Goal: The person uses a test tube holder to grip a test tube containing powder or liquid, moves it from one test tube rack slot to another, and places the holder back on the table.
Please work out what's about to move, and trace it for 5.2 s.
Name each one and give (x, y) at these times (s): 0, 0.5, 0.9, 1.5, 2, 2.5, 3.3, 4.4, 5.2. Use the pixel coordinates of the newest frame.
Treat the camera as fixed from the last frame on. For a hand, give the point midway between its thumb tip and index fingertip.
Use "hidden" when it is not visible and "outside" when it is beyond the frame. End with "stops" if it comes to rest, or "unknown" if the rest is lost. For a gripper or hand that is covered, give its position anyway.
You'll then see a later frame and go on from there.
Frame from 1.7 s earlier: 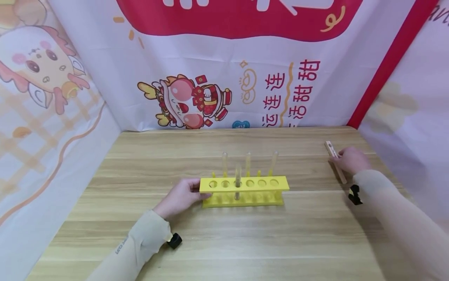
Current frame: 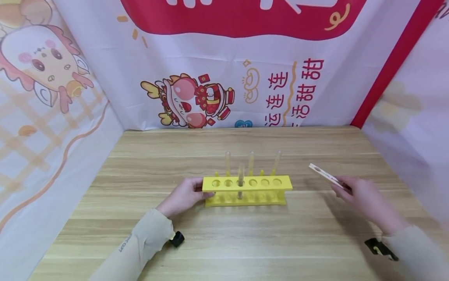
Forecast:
wooden test tube holder: (332, 179) (326, 194) (324, 206) (310, 201) (291, 187) (278, 170) (259, 160) (257, 172) (255, 178)
right hand: (327, 185) (324, 200) (323, 214) (309, 209) (293, 192) (280, 177) (261, 165) (258, 176) (255, 179)

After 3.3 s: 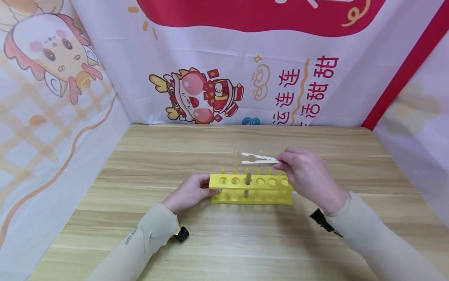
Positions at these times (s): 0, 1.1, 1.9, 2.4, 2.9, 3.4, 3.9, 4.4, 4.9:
wooden test tube holder: (270, 160) (266, 172) (265, 178) (266, 177) (266, 173) (272, 164) (281, 151) (287, 152) (287, 156)
glass test tube with gray powder: (248, 177) (248, 177) (248, 178) (248, 177) (249, 173) (252, 167) (259, 155) (265, 155) (266, 159)
right hand: (270, 165) (267, 176) (263, 179) (264, 179) (265, 175) (270, 167) (279, 154) (287, 155) (286, 159)

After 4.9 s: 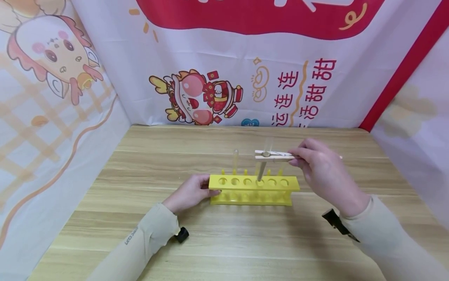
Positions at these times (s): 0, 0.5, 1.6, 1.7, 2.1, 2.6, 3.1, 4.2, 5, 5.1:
wooden test tube holder: (286, 156) (285, 159) (279, 171) (278, 172) (277, 174) (277, 177) (277, 177) (278, 176) (282, 165) (283, 163)
glass test tube with gray powder: (265, 159) (265, 163) (261, 172) (261, 173) (260, 175) stops
right hand: (285, 159) (284, 162) (278, 173) (277, 174) (277, 177) (277, 178) (276, 179) (279, 177) (282, 168) (283, 167)

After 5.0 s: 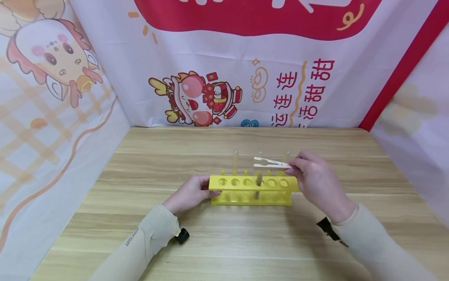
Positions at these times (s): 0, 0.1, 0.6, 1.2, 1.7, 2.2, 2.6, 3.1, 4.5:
wooden test tube holder: (282, 165) (283, 163) (294, 153) (317, 139) (340, 144) (344, 157) (337, 161) (331, 160) (331, 162)
right hand: (282, 168) (283, 167) (294, 157) (314, 146) (336, 151) (339, 166) (334, 171) (333, 171) (328, 173)

